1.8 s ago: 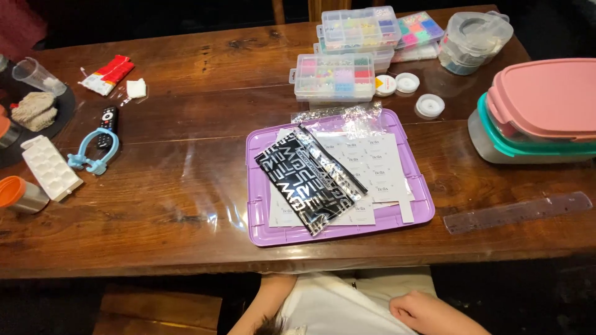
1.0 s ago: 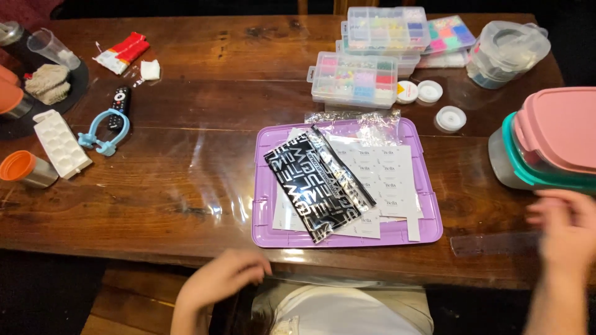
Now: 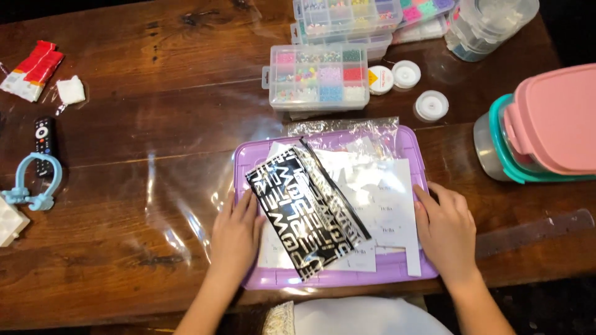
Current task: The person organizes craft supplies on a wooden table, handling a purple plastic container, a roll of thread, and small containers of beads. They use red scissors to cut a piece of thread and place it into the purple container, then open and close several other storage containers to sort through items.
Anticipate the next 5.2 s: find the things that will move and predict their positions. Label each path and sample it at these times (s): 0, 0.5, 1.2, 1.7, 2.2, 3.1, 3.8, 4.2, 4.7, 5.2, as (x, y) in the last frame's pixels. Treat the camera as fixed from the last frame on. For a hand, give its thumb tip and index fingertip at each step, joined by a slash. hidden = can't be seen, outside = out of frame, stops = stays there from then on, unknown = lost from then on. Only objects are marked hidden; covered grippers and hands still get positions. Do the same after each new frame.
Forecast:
bundle of papers and black patterned pouch: (326, 203) (333, 203) (340, 202) (342, 205) (340, 196) (310, 207) (236, 205) (112, 85) (131, 52) (131, 56)
left hand: (265, 217)/(257, 198) (285, 230)/(267, 207) (260, 226)/(258, 199) (286, 226)/(296, 214) (295, 210)/(294, 194) (274, 239)/(242, 205) (201, 249)/(197, 233) (102, 125)/(103, 118) (123, 74)/(124, 75) (235, 159)/(229, 136)
right hand: (417, 204)/(417, 190) (415, 211)/(415, 185) (418, 207)/(406, 184) (402, 209)/(400, 185) (401, 207)/(399, 181) (402, 208)/(395, 176) (373, 194)/(357, 157) (416, 183)/(404, 166) (464, 198)/(457, 190) (417, 200)/(423, 171)

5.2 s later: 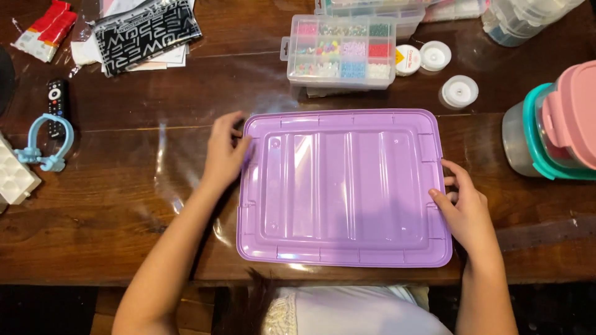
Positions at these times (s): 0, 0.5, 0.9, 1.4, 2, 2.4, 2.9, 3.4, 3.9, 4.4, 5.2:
purple plastic lid: (343, 186) (357, 204) (356, 204) (357, 204) (356, 201) (350, 198) (354, 175) (317, 175) (250, 174) (299, 201) (340, 202)
red scissors: hidden hidden hidden hidden hidden hidden hidden hidden (451, 152) (449, 168) (506, 216)
left hand: (247, 138)/(242, 114) (257, 155)/(263, 129) (258, 155)/(260, 128) (251, 161)/(253, 146) (248, 162)/(247, 144) (235, 158)/(234, 150) (230, 164)/(240, 154) (209, 165)/(216, 159) (160, 179)/(168, 171) (203, 185)/(211, 177) (247, 195)/(244, 166)
right hand: (433, 194)/(442, 164) (455, 201)/(459, 175) (454, 202)/(457, 178) (453, 205)/(443, 194) (464, 192)/(447, 189) (465, 207)/(450, 193) (470, 191)/(470, 172) (429, 198)/(414, 181) (431, 198)/(424, 195) (456, 186)/(464, 171) (471, 238)/(506, 240)

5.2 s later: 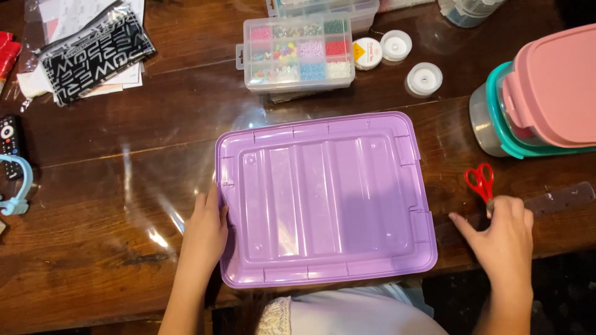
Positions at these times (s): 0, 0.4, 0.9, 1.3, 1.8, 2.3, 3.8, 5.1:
red scissors: (486, 194) (504, 191) (349, 213) (322, 201) (321, 194) (323, 194) (317, 195) (317, 195)
white spool of clear thread: (395, 46) (395, 46) (395, 46) (395, 46) (395, 46) (407, 27) (339, 140) (339, 142)
left hand: (224, 208)/(217, 178) (232, 214)/(221, 185) (323, 245)/(321, 196) (316, 216)/(316, 194) (312, 210)/(316, 188) (318, 207)/(320, 183) (320, 118)/(337, 120) (324, 123)/(335, 122)
right hand: (455, 219)/(489, 216) (474, 212)/(507, 218) (360, 213)/(375, 217) (339, 191)/(353, 191) (413, 84)/(439, 52) (396, 49)/outside (349, 171)/(362, 130) (355, 148)/(365, 149)

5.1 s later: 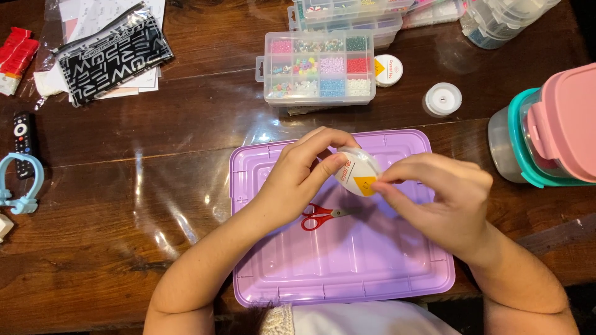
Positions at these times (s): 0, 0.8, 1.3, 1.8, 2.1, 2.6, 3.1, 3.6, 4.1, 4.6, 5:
white spool of clear thread: (358, 172) (344, 134) (334, 133) (331, 130) (330, 129) (329, 128) (324, 124) (324, 130) (319, 127) stops
white spool of clear thread: (442, 100) (442, 100) (438, 94) (419, 100) (423, 103) (449, 101) (442, 76) (440, 82) (438, 88) stops
white spool of clear thread: (387, 70) (387, 70) (387, 70) (387, 70) (387, 70) (387, 70) (387, 70) (388, 71) (402, 76) (427, 74) (457, 90)
left hand: (345, 154)/(355, 151) (335, 147)/(338, 114) (324, 147)/(326, 106) (322, 143)/(324, 103) (321, 144)/(323, 104) (318, 142)/(319, 103) (315, 139)/(313, 101) (315, 143)/(315, 109) (310, 140)/(310, 104) stops
right hand: (374, 180)/(384, 181) (460, 80)/(453, 78) (430, 104)/(445, 78) (416, 132)/(415, 76) (416, 135)/(427, 69) (447, 145)/(453, 69) (426, 99)/(458, 62) (383, 96)/(391, 60) (395, 103)/(413, 73) (414, 102)/(441, 65) (376, 92)/(401, 45)

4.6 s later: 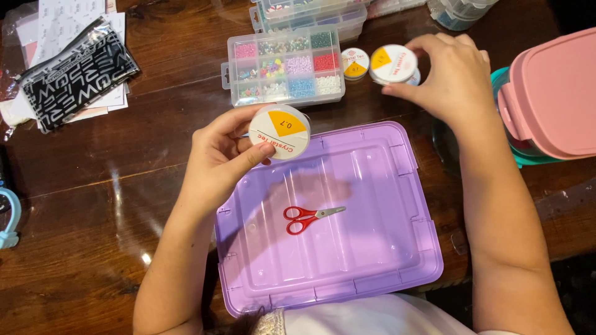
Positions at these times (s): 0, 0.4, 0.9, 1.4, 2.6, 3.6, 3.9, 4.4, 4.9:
white spool of clear thread: (279, 132) (282, 133) (277, 130) (280, 141) (284, 148) (278, 151) (276, 150) (192, 135) outside
white spool of clear thread: (411, 78) (411, 78) (411, 78) (411, 78) (411, 78) (392, 83) (391, 82) (395, 69) hidden
white spool of clear thread: (393, 64) (428, 76) hidden hidden (417, 77) (396, 77) (395, 76) (403, 62) hidden
white spool of clear thread: (354, 63) (354, 63) (371, 59) (428, 72) (420, 72) (401, 71) (400, 70) (410, 55) (153, 137)
left hand: (272, 147)/(269, 110) (275, 148)/(272, 112) (269, 143)/(268, 106) (272, 156)/(272, 115) (275, 163)/(276, 123) (268, 166)/(270, 126) (266, 165)/(268, 125) (187, 152)/(172, 106) outside
right hand: (384, 93)/(407, 53) (348, 86)/(367, 35) (371, 84)/(379, 37) (431, 95)/(443, 57) (408, 91)/(415, 56) (395, 101)/(390, 56) (393, 100)/(390, 55) (409, 86)/(403, 50) (172, 151)/(144, 137)

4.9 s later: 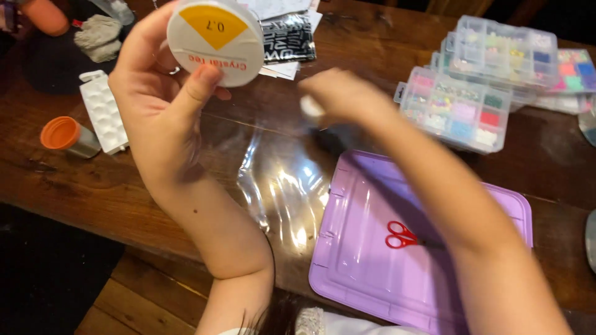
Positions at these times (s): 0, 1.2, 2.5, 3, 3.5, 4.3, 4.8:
white spool of clear thread: (215, 42) (474, 198) (445, 142) (441, 139) (435, 167) (410, 257) (381, 228)
white spool of clear thread: (312, 107) (240, 126) stops
left hand: (214, 64)/(183, 10) (470, 204)/(490, 176) (451, 150)/(447, 144) (439, 145)/(435, 128) (443, 177)/(451, 141) (397, 269)/(437, 273) (377, 245)/(401, 227)
right hand: (324, 124)/(311, 103) (510, 209)/(475, 210) outside outside unknown

